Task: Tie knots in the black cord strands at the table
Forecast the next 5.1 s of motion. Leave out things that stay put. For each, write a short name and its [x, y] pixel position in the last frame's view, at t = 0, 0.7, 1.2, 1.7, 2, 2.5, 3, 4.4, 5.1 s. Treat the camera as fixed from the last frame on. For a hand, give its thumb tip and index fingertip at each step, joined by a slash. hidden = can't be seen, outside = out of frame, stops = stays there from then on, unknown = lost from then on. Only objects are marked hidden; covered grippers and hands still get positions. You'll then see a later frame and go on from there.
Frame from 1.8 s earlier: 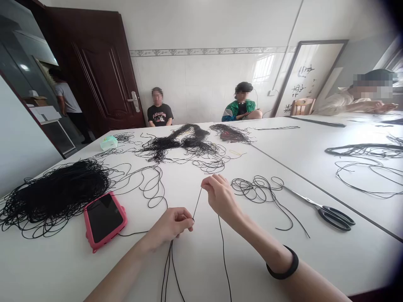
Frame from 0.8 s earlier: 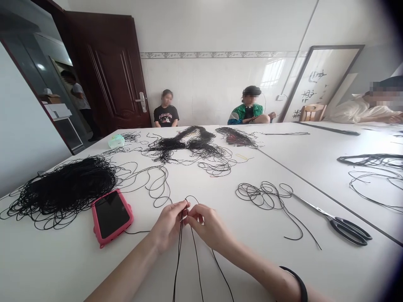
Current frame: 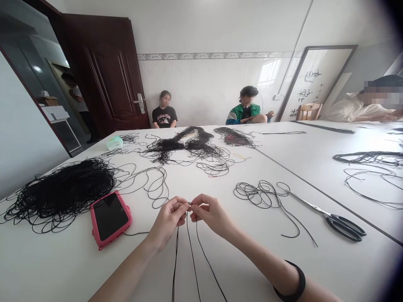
black cord strands: [188, 228] [188, 228] [186, 227] [188, 229] [181, 228] [193, 232] [200, 239] [193, 239] [190, 240]
left hand: [190, 202]/[189, 209] [192, 202]/[192, 210] [191, 203]/[187, 214] [192, 206]/[187, 216] [182, 205]/[180, 214] [190, 203]/[191, 207] [197, 208]/[195, 214] [191, 205]/[192, 213] [189, 205]/[190, 213]
right hand: [191, 205]/[192, 210] [192, 205]/[191, 210] [195, 202]/[194, 207] [201, 199]/[201, 204] [206, 193]/[194, 206] [191, 205]/[192, 215] [200, 204]/[201, 212] [189, 217]/[188, 224] [187, 227]/[186, 233]

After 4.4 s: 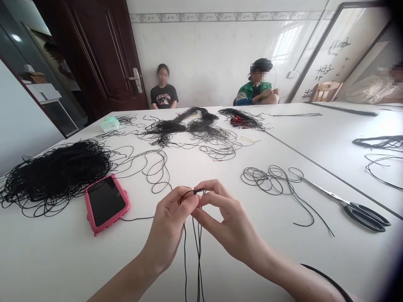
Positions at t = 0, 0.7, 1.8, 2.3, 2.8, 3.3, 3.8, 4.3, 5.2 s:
black cord strands: [199, 233] [195, 235] [208, 234] [212, 235] [209, 231] [198, 236] [194, 234] [195, 229] [209, 233]
left hand: [196, 193]/[198, 202] [193, 192]/[194, 202] [201, 196]/[201, 205] [203, 201]/[198, 209] [199, 194]/[198, 203] [197, 193]/[199, 201] [196, 193]/[196, 208] [186, 186]/[186, 197] [200, 197]/[200, 206]
right hand: [193, 206]/[192, 215] [191, 218]/[190, 226] [208, 196]/[205, 199] [208, 197]/[205, 201] [210, 200]/[209, 199] [196, 205]/[193, 213] [195, 210]/[192, 218] [196, 214]/[198, 213] [210, 195]/[207, 198]

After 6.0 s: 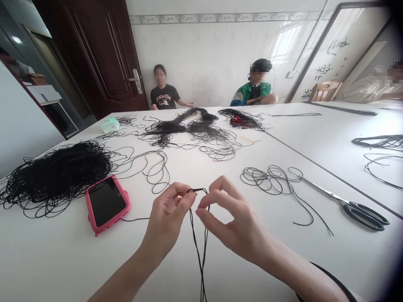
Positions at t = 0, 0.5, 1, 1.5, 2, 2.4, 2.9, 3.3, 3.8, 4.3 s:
left hand: [195, 190]/[193, 202] [195, 193]/[195, 205] [193, 194]/[193, 205] [193, 192]/[192, 203] [198, 201]/[198, 212] [194, 190]/[206, 207] [204, 198]/[207, 209] [203, 200]/[204, 212] [202, 198]/[201, 210] [196, 192]/[198, 199]
right hand: [201, 206]/[201, 207] [194, 202]/[201, 218] [197, 215]/[202, 230] [206, 209]/[215, 213] [208, 199]/[204, 202] [210, 191]/[206, 195] [209, 196]/[207, 199] [207, 197]/[206, 202] [207, 200]/[207, 198] [194, 202]/[193, 208]

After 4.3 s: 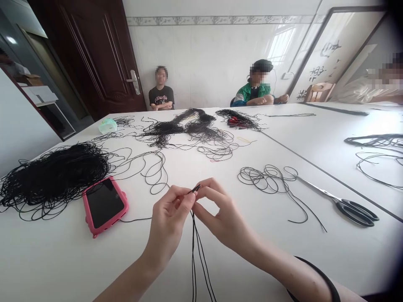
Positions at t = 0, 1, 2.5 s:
black cord strands: [195, 231] [190, 226] [147, 244]
left hand: [193, 192]/[195, 198] [178, 182]/[178, 192] [152, 143]/[150, 157]
right hand: [192, 202]/[191, 208] [187, 211]/[190, 219] unknown

